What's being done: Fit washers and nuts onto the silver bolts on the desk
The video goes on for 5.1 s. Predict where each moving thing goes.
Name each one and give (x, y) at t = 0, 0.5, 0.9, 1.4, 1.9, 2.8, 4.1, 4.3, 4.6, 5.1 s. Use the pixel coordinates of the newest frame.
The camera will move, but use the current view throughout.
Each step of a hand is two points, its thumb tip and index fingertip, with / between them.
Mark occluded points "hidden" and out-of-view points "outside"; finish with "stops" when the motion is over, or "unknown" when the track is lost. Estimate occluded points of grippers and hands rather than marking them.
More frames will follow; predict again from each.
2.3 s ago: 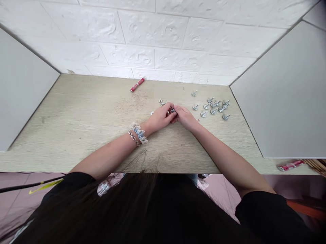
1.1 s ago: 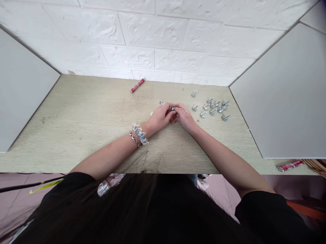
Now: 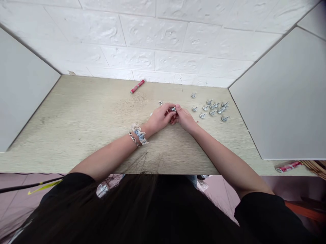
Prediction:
right hand: (176, 102)/(170, 115) (171, 105)/(170, 111) (172, 108)/(171, 109) (176, 102)/(172, 109) (174, 102)/(171, 112) (171, 109)/(171, 109) stops

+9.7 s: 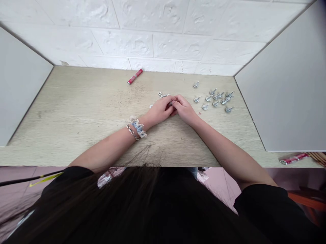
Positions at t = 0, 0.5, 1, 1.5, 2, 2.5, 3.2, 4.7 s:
left hand: (172, 106)/(177, 104) (173, 106)/(177, 104) (172, 101)/(174, 98) stops
right hand: (171, 102)/(170, 102) (171, 102)/(170, 103) (172, 94)/(171, 103) (172, 100)/(174, 100) (171, 96)/(172, 102) (172, 97)/(173, 101) (172, 94)/(172, 103) (173, 101)/(173, 102)

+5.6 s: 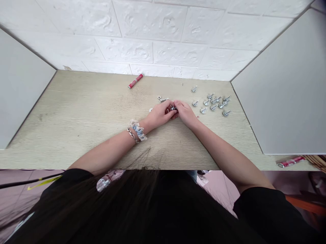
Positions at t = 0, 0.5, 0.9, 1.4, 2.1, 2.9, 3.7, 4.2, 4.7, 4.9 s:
right hand: (172, 98)/(168, 108) (172, 101)/(170, 108) (173, 102)/(171, 109) (173, 101)/(171, 109) (171, 102)/(173, 104) (173, 97)/(172, 106) (172, 97)/(170, 107) (170, 105)/(171, 110) stops

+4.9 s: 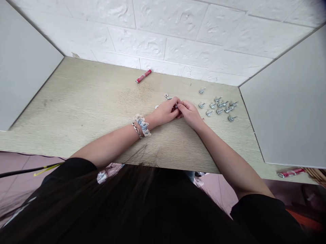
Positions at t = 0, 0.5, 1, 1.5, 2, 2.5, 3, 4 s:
right hand: (177, 105)/(177, 109) (176, 105)/(177, 109) (176, 105)/(177, 109) (177, 105)/(177, 110) (176, 105)/(177, 110) (176, 105)/(177, 110) (175, 104)/(177, 110) (179, 98)/(177, 107)

